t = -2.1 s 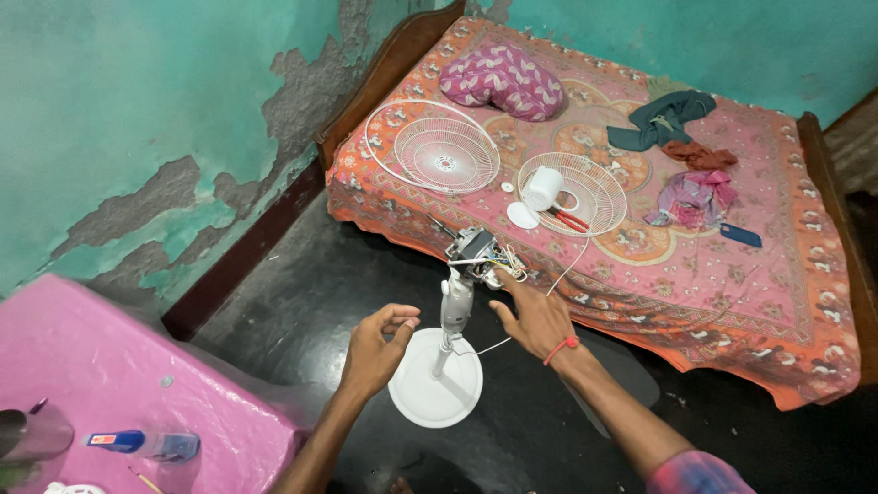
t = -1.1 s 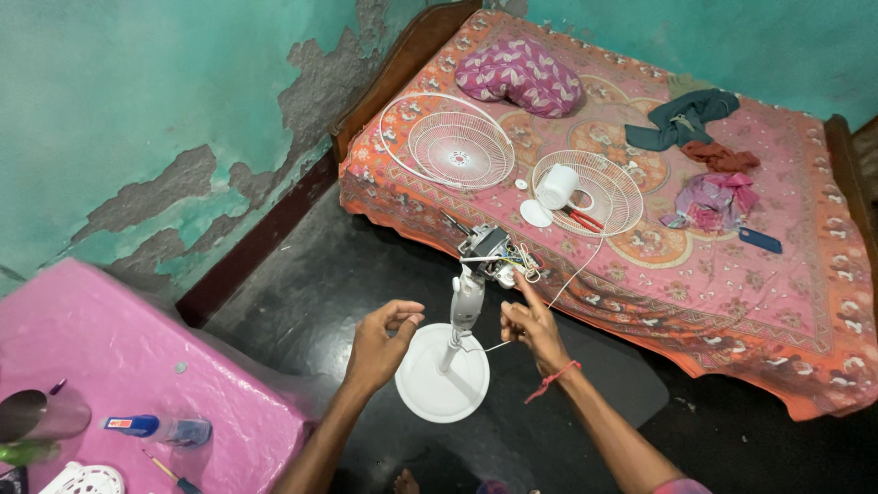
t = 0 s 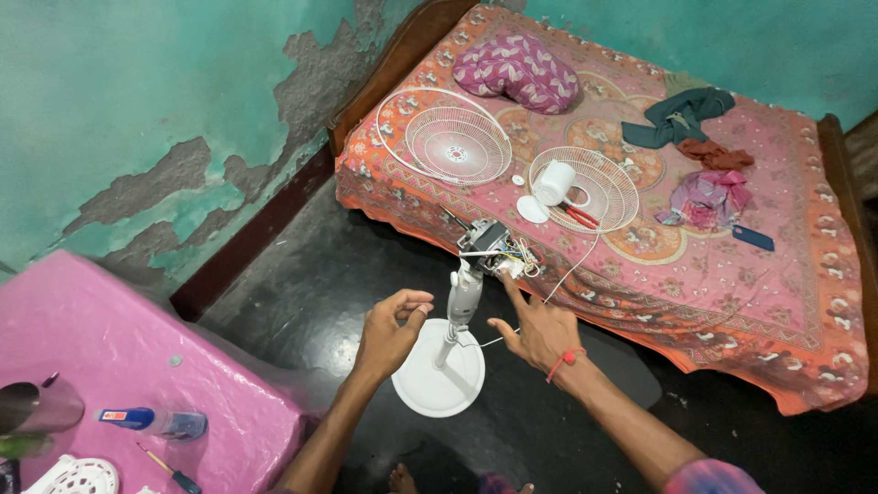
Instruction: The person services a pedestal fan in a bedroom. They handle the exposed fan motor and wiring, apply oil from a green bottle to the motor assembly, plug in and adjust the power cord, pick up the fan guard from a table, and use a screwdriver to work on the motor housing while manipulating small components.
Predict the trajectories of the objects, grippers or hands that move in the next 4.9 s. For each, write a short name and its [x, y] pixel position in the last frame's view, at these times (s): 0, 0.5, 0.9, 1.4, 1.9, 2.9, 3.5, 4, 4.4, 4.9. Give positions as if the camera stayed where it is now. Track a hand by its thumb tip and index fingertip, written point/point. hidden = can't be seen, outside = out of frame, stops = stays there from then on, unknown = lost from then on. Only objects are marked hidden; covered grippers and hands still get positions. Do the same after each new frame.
left hand: [423, 309]/[428, 297] [420, 311]/[425, 299] [414, 315]/[420, 303] [410, 316]/[415, 305] [413, 312]/[418, 301] [415, 323]/[428, 319] [498, 361]/[507, 357] [570, 408]/[573, 403] [577, 378]/[579, 378] [577, 351]/[572, 353]
right hand: [489, 322]/[505, 266] [499, 319]/[525, 268] [500, 327]/[519, 276] [481, 316]/[499, 269] [491, 295]/[514, 258] [580, 296]/[513, 286] [617, 396]/[601, 385] [670, 403]/[658, 384] [637, 361]/[629, 360] [618, 327]/[618, 327]

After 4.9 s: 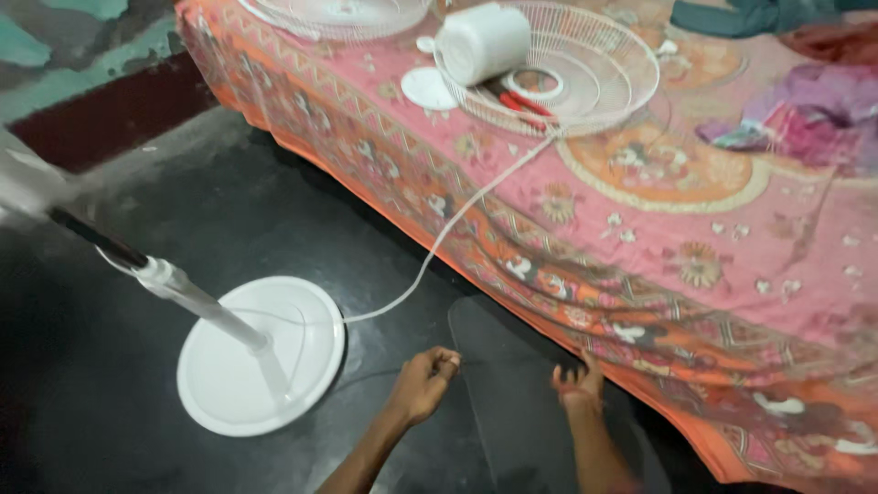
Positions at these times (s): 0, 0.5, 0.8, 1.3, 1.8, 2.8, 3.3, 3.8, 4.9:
pink and orange patterned bedsheet: [631, 192] [627, 199] [627, 190] [630, 185] [632, 185] [642, 186] [642, 170] [636, 164] [635, 165]
left hand: [461, 356]/[460, 360] [554, 357]/[541, 337] [535, 294]/[557, 297] [561, 300]/[578, 297] [587, 293]/[588, 292] [633, 320]/[687, 316] [673, 285]/[677, 302] [678, 287]/[659, 303] [566, 301]/[646, 302]
right hand: [585, 334]/[591, 338] [546, 411]/[541, 389] [546, 411]/[552, 405] [538, 422]/[544, 423] [546, 407]/[557, 399] [599, 361]/[617, 322] [646, 341]/[666, 307] [647, 353]/[643, 304] [599, 364]/[597, 312]

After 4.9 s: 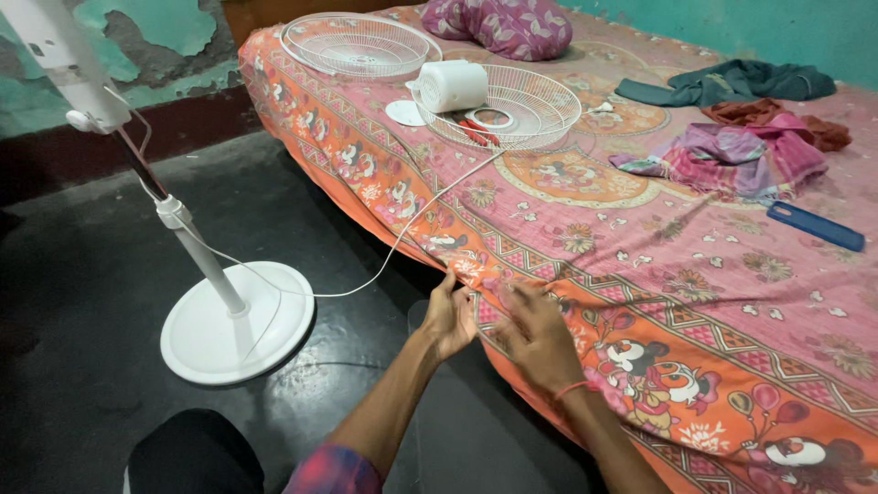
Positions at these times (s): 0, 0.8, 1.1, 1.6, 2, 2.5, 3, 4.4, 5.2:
pink and orange patterned bedsheet: [583, 203] outside stops
left hand: [457, 241]/[520, 254] [379, 262]/[399, 277] [301, 170]/[325, 189] outside unknown
right hand: [497, 317]/[506, 283] [477, 297]/[477, 284] [410, 190]/[412, 220] [229, 54]/[241, 95] outside outside outside outside outside

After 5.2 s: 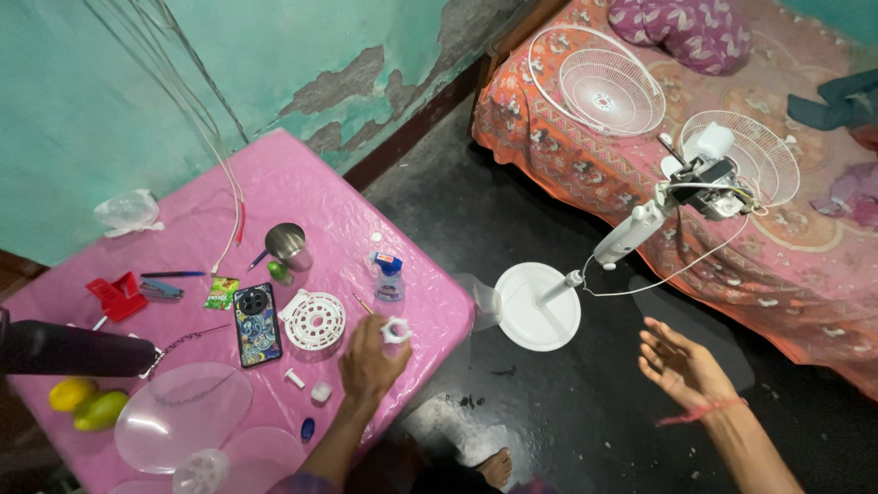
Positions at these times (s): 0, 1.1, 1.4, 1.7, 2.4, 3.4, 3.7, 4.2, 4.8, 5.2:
clear spray bottle with blue nozzle: [390, 279] [403, 273] [569, 302] [664, 302] [681, 263] [602, 282] [501, 287] [374, 274] [386, 267] [386, 267]
left hand: [406, 337]/[384, 316] [424, 264]/[394, 237] [575, 294]/[566, 266] [675, 317]/[649, 277] [577, 291]/[557, 275] [550, 291]/[516, 275] [502, 304]/[470, 292] [320, 368]/[310, 352] [432, 302]/[435, 289] [685, 254]/[689, 239]
right hand: [662, 324]/[646, 320] [703, 337]/[682, 329] [654, 350]/[653, 328] [640, 314]/[646, 281] [639, 265]/[642, 233] [583, 290]/[587, 262] [486, 293]/[476, 273] [354, 275]/[356, 248] [526, 272]/[528, 275] [674, 274]/[664, 258]

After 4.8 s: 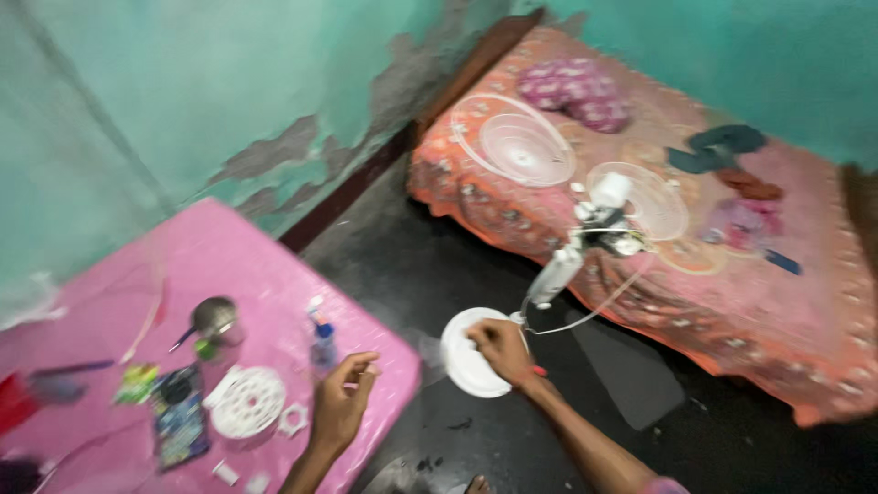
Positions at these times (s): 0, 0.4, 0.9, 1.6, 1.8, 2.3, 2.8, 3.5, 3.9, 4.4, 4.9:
left hand: [374, 370]/[377, 355] [598, 299]/[600, 283] [691, 269]/[683, 265] [656, 207]/[671, 210] [668, 199]/[680, 206] [649, 186]/[658, 186] [726, 156]/[700, 146] [698, 265]/[722, 231] [725, 266]/[727, 236] [752, 284]/[760, 257] [742, 309]/[726, 283]
right hand: [464, 328]/[466, 330] [594, 316]/[584, 301] [750, 329]/[722, 291] [716, 259]/[700, 256] [673, 240]/[664, 243] [696, 240]/[683, 199] [716, 191]/[668, 202] [850, 268]/[769, 266] [835, 360]/[781, 315] [874, 392]/[832, 349] [856, 327]/[790, 306]

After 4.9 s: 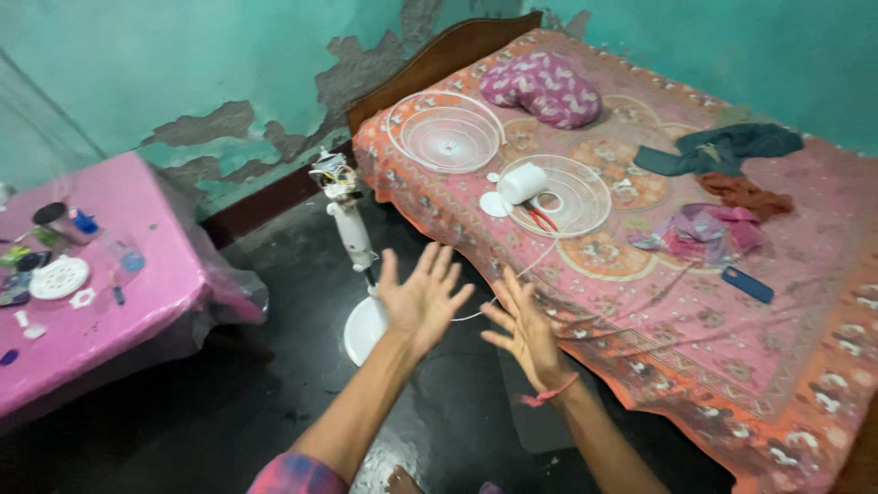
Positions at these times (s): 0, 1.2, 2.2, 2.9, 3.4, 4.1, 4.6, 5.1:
left hand: [385, 251]/[440, 241] [276, 281]/[325, 281] [228, 303]/[274, 298] outside/[31, 346] [50, 292]/[68, 288] [96, 275]/[105, 269] [59, 302]/[58, 283] [111, 316]/[97, 269]
right hand: [522, 291]/[503, 273] [483, 350]/[472, 348] [507, 354]/[495, 350] [287, 280]/[278, 280] [252, 275]/[248, 278] [281, 252]/[274, 252] [257, 260]/[255, 260] [233, 287]/[237, 290]

